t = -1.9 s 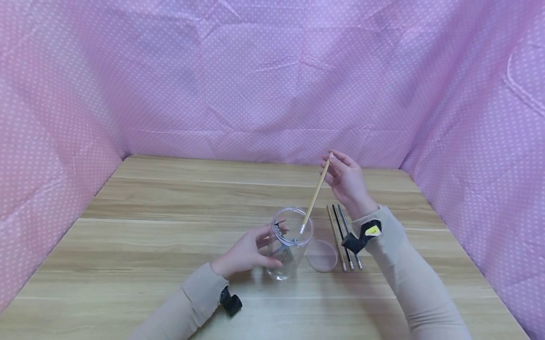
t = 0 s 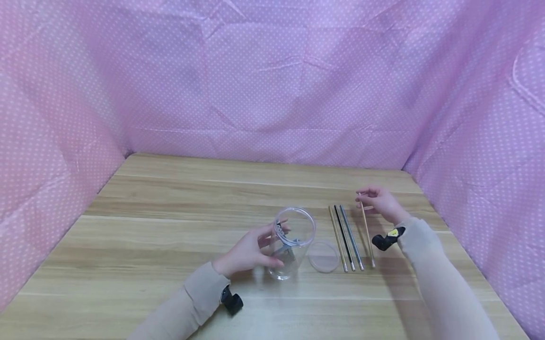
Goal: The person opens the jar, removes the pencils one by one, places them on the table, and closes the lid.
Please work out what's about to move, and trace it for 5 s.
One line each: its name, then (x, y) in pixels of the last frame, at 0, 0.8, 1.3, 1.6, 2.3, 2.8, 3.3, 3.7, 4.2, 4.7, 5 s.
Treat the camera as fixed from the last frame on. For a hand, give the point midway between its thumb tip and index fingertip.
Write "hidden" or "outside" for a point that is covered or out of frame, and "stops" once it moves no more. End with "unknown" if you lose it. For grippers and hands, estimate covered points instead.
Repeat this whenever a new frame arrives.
yellow pencil: (366, 230) (362, 234) (361, 235) (361, 236) (359, 236) (359, 239) (360, 243) stops
right hand: (358, 196) (351, 206) (345, 208) (345, 209) (344, 209) (345, 209) (348, 201) (338, 195) (320, 198) (310, 208) (300, 217)

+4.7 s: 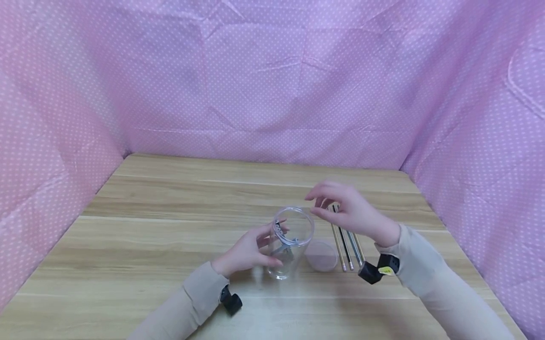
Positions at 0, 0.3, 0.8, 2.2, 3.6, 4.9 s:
black pencil: (284, 245) (284, 245) (284, 245) (285, 241) (288, 219) (294, 210)
right hand: (308, 207) (298, 216) (284, 225) (286, 230) (295, 187) (302, 164)

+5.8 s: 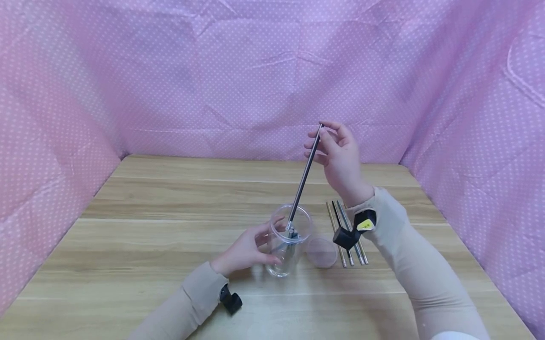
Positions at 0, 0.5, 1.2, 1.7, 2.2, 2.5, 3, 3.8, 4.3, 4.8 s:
black pencil: (305, 177) (317, 167) (334, 194) (349, 208) (367, 217) (365, 222) (365, 226) (363, 229) stops
right hand: (319, 125) (332, 121) (338, 157) (346, 172) (361, 185) (360, 191) (355, 197) (351, 203) stops

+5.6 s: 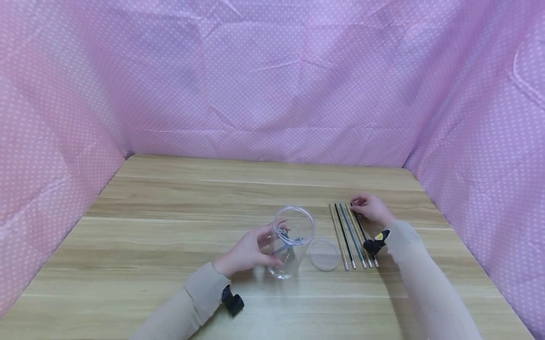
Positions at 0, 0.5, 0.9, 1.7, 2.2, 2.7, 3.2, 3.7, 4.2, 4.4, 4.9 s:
black pencil: (364, 233) (355, 213) stops
right hand: (351, 206) (356, 195) (346, 189) (317, 197) (305, 216) (295, 229) (286, 247) (286, 249) (287, 240) (289, 238) (287, 229)

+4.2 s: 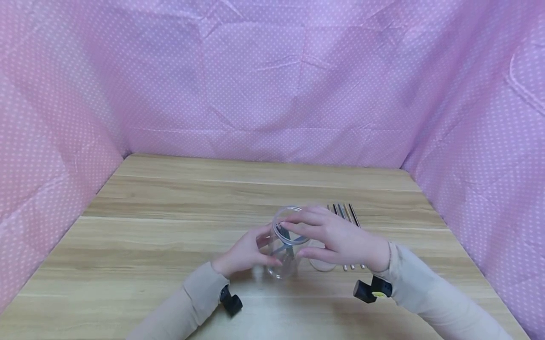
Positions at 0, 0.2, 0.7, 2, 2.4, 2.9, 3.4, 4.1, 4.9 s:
blue pencil: (288, 246) (288, 245) (291, 246) (289, 243) (294, 224) (298, 215) (299, 215) (317, 190) (343, 200)
right hand: (286, 240) (288, 237) (286, 229) (282, 227) (294, 192) (302, 176) (303, 173) (327, 145) (341, 156)

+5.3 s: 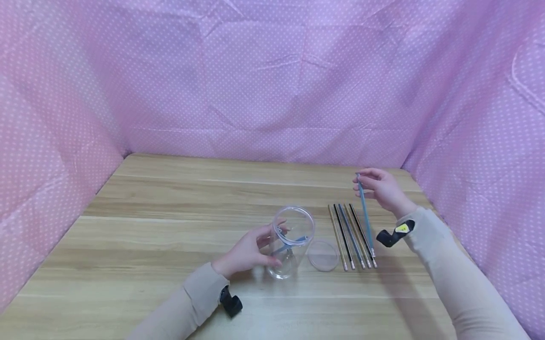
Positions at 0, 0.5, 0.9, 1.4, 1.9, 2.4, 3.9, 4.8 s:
blue pencil: (365, 214) (381, 221) (379, 228) (374, 228) (370, 229) (368, 230) (363, 241) (363, 241)
right hand: (358, 175) (371, 186) (370, 194) (364, 201) (358, 204) (355, 205) (349, 194) (308, 204)

